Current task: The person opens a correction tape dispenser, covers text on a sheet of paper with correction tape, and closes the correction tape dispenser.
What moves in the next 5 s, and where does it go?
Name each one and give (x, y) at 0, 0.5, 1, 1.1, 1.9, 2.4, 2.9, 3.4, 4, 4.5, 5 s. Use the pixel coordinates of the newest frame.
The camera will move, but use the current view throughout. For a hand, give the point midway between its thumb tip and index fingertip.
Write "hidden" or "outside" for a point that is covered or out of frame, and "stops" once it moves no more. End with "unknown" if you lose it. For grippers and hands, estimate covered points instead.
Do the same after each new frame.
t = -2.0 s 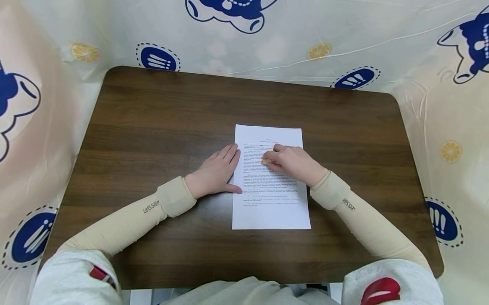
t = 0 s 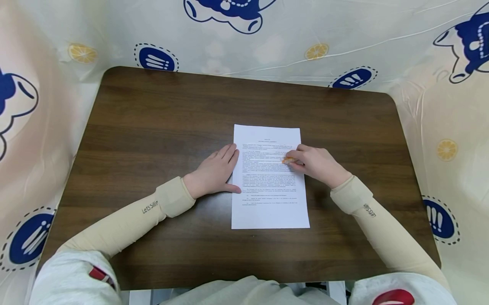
orange correction tape dispenser: (289, 160) (291, 161) (294, 156) (294, 155) (270, 165) (264, 167) (261, 168) (261, 168) (264, 169) (268, 168) (271, 168)
right hand: (281, 164) (283, 164) (287, 160) (288, 160) (262, 168) (256, 170) (253, 172) (255, 172) (257, 172) (260, 172) (264, 171)

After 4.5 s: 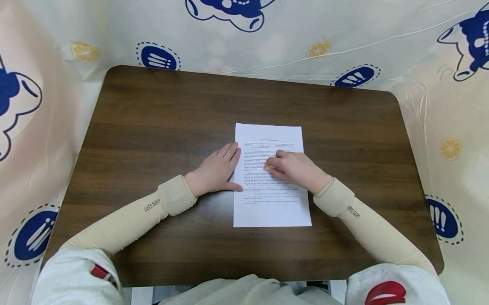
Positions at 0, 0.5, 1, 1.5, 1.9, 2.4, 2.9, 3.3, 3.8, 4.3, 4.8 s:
orange correction tape dispenser: (269, 167) (273, 167) (277, 167) (281, 167) (283, 168) (286, 167) (291, 168) (295, 167) (298, 166) (302, 167) (304, 167)
right hand: (261, 171) (265, 170) (269, 170) (273, 170) (276, 170) (279, 170) (284, 170) (287, 170) (291, 170) (295, 170) (298, 170)

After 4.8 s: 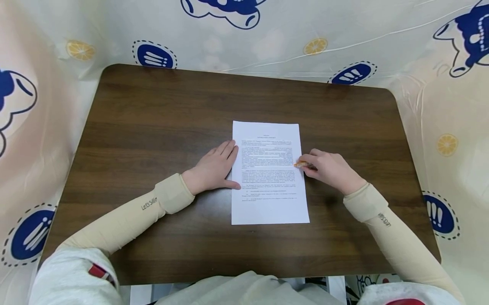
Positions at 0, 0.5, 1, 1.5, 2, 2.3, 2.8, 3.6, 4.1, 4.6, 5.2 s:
orange correction tape dispenser: (301, 164) (305, 163) (288, 162) (258, 163) (248, 165) (246, 166) (247, 166) (253, 166) (254, 166) (255, 164) (250, 168)
right hand: (295, 168) (298, 167) (279, 166) (251, 167) (240, 168) (238, 168) (240, 169) (247, 169) (247, 168) (247, 167) (243, 171)

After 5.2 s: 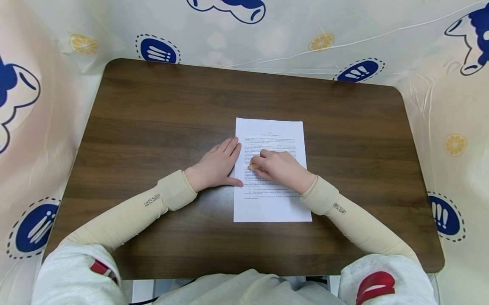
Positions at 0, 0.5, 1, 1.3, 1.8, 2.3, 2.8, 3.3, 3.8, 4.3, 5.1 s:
orange correction tape dispenser: (253, 166) (256, 166) (260, 167) (263, 166) (270, 167) (275, 167) (285, 160) (288, 161) (298, 153) (290, 156) (255, 168)
right hand: (246, 169) (250, 169) (253, 169) (256, 169) (262, 169) (267, 169) (279, 163) (281, 165) (291, 156) (284, 159) (248, 171)

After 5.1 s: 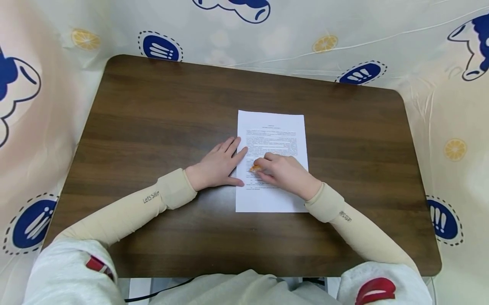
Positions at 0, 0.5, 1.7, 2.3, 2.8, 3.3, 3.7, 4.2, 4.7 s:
orange correction tape dispenser: (256, 169) (250, 169) (256, 169) (263, 170) (270, 170) (270, 171) (273, 170) (282, 170) (287, 170)
right hand: (249, 171) (244, 171) (249, 172) (256, 172) (262, 173) (263, 172) (267, 172) (276, 172) (280, 172)

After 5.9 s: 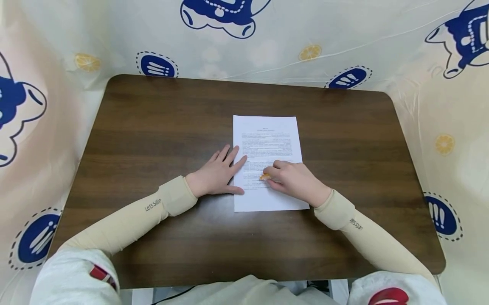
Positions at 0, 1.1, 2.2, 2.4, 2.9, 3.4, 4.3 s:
orange correction tape dispenser: (266, 177) (260, 157) (257, 155) (258, 155) (263, 155) (267, 156) (277, 155)
printed sheet of paper: (268, 161) (266, 141) stops
left hand: (237, 173) (235, 162) (235, 162) unknown
right hand: (259, 179) (252, 159) (250, 158) (251, 158) (257, 158) (261, 158) (270, 158)

